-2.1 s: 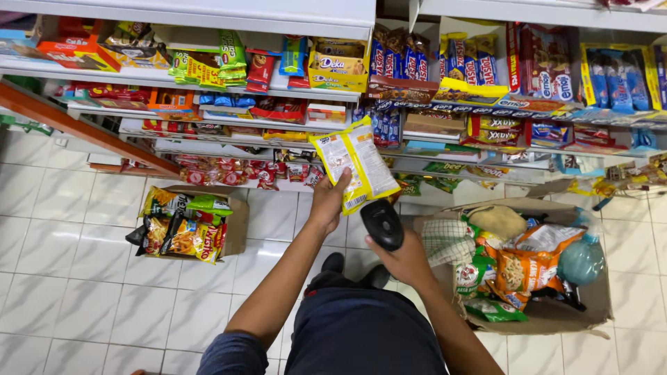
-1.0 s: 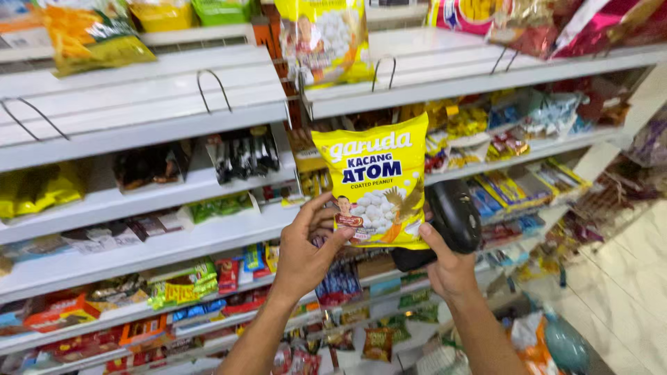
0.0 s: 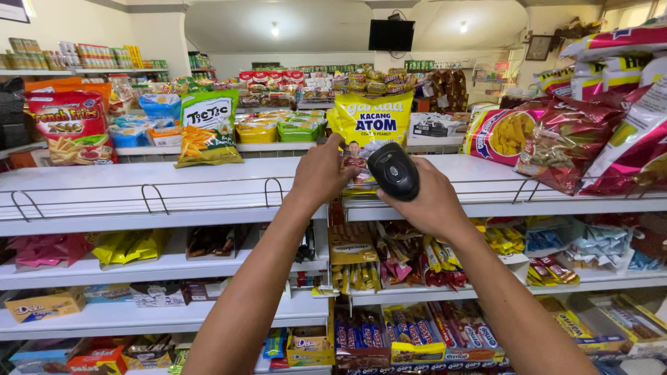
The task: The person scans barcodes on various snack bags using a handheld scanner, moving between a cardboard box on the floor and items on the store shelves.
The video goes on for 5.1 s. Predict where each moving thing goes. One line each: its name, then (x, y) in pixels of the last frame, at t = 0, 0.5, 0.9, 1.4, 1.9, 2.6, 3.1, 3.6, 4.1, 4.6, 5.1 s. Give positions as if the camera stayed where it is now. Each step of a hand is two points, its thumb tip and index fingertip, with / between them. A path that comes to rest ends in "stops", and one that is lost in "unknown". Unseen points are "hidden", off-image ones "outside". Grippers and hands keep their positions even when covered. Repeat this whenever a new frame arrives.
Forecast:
yellow Garuda Kacang Atom bag: (373, 138) (371, 142) (374, 141) (374, 127) (371, 123) (367, 146) (387, 191) hidden hidden hidden hidden
black handheld barcode scanner: (394, 172) (397, 171) (397, 174) (390, 167) (384, 169) (383, 176) (477, 253) outside outside outside outside
left hand: (357, 171)/(341, 146) (360, 181)/(343, 157) (360, 180)/(331, 177) (358, 162)/(343, 151) (352, 153)/(339, 143) (354, 169)/(332, 183) (432, 272)/(429, 255) outside outside outside outside
right hand: (379, 194)/(397, 162) (382, 194)/(395, 170) (382, 196)/(393, 173) (372, 187)/(385, 164) (366, 189)/(378, 157) (370, 197)/(389, 184) (444, 267)/(452, 257) outside outside outside outside

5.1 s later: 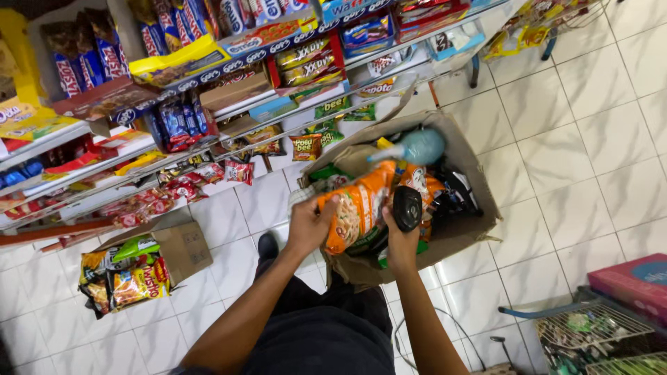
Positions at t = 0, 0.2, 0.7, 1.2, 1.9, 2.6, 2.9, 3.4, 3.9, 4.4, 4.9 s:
black handheld barcode scanner: (406, 207) (395, 211) (343, 220) (285, 236) (313, 212) (301, 244) (263, 249) (204, 248) (144, 233) (78, 256) (97, 300)
orange Kacang Sangrai peanut bag: (356, 206) (334, 198) (287, 222) (245, 238) (237, 232) (262, 219) (266, 222) (206, 211) (89, 250) (14, 318) (69, 240)
green and white checkered cloth: (301, 198) hidden hidden hidden (288, 227) (282, 223) (254, 216) (193, 213) (122, 238) (80, 295) (67, 263)
left hand: (335, 200)/(336, 204) (305, 188)/(317, 190) (237, 237)/(250, 219) (228, 225)/(238, 212) (224, 230)/(240, 222) (251, 224)/(266, 213) (260, 237)/(271, 225) (182, 216)/(210, 208) (51, 264)/(89, 241) outside/(12, 313) (47, 264)/(78, 243)
right hand: (385, 212)/(390, 208) (376, 215)/(380, 208) (309, 231)/(326, 221) (255, 251)/(270, 229) (297, 229)/(313, 213) (273, 258)/(293, 245) (235, 257)/(267, 223) (190, 258)/(193, 227) (130, 256)/(131, 229) (85, 286)/(79, 263) (103, 297)/(80, 286)

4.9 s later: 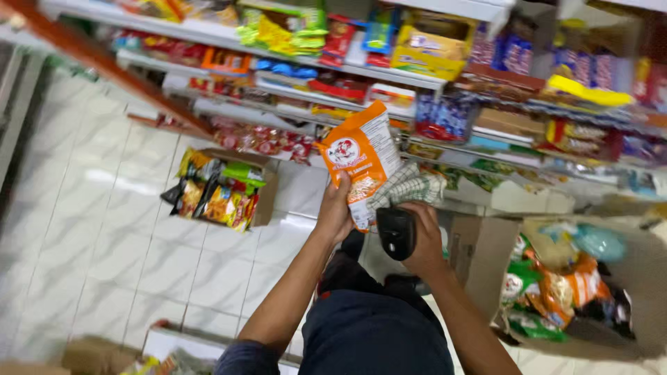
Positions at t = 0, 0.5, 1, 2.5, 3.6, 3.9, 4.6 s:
black handheld barcode scanner: (396, 231) (585, 277) (533, 248) outside hidden hidden hidden
orange Kacang Sangrai peanut bag: (364, 162) (488, 221) (483, 210) outside hidden hidden hidden
green and white checkered cloth: (409, 189) (543, 247) (510, 272) stops
left hand: (342, 172)/(360, 168) (458, 224)/(461, 210) (453, 216)/(452, 202) outside unknown
right hand: (390, 230)/(400, 213) (559, 269)/(581, 273) (506, 251)/(512, 242) outside unknown

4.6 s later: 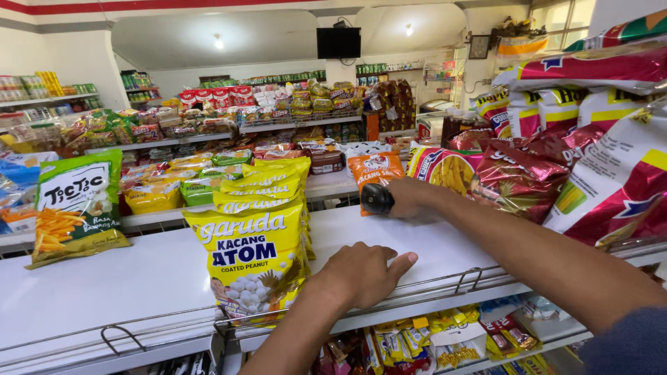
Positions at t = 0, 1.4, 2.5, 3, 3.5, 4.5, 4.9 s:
black handheld barcode scanner: (377, 199) (348, 268) outside outside outside outside outside
orange Kacang Sangrai peanut bag: (376, 177) (378, 202) hidden hidden hidden hidden hidden
left hand: (414, 255)/(393, 268) (255, 289)/(235, 277) outside outside outside outside outside
right hand: (376, 218)/(385, 212) (353, 308)/(327, 269) outside outside outside outside outside

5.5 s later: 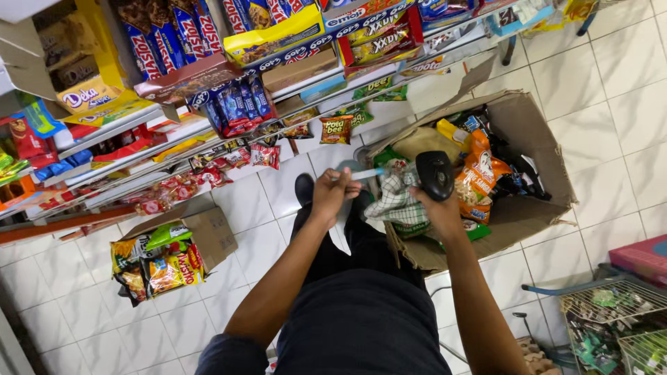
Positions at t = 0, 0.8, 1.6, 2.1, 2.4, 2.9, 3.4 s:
black handheld barcode scanner: (435, 175) (462, 193) (484, 206) (499, 213) (519, 218) (490, 245) (463, 250)
green and white checkered cloth: (397, 200) (423, 202) (439, 203) (450, 219) (460, 238) (440, 272) (408, 256)
tan cloth: (419, 145) (419, 145) (437, 155) (462, 147) (437, 180) (391, 212) (375, 208)
left hand: (347, 169)/(344, 179) (413, 177)/(407, 168) (427, 160)/(415, 138) (447, 150)/(451, 145) (413, 163)/(416, 162) (363, 198)/(366, 197) (368, 220)/(371, 209)
right hand: (412, 192)/(420, 182) (436, 199)/(446, 192) (459, 208)/(464, 204) (476, 223)/(481, 203) (496, 238)/(504, 205) (471, 266)/(470, 244) (440, 255)/(441, 244)

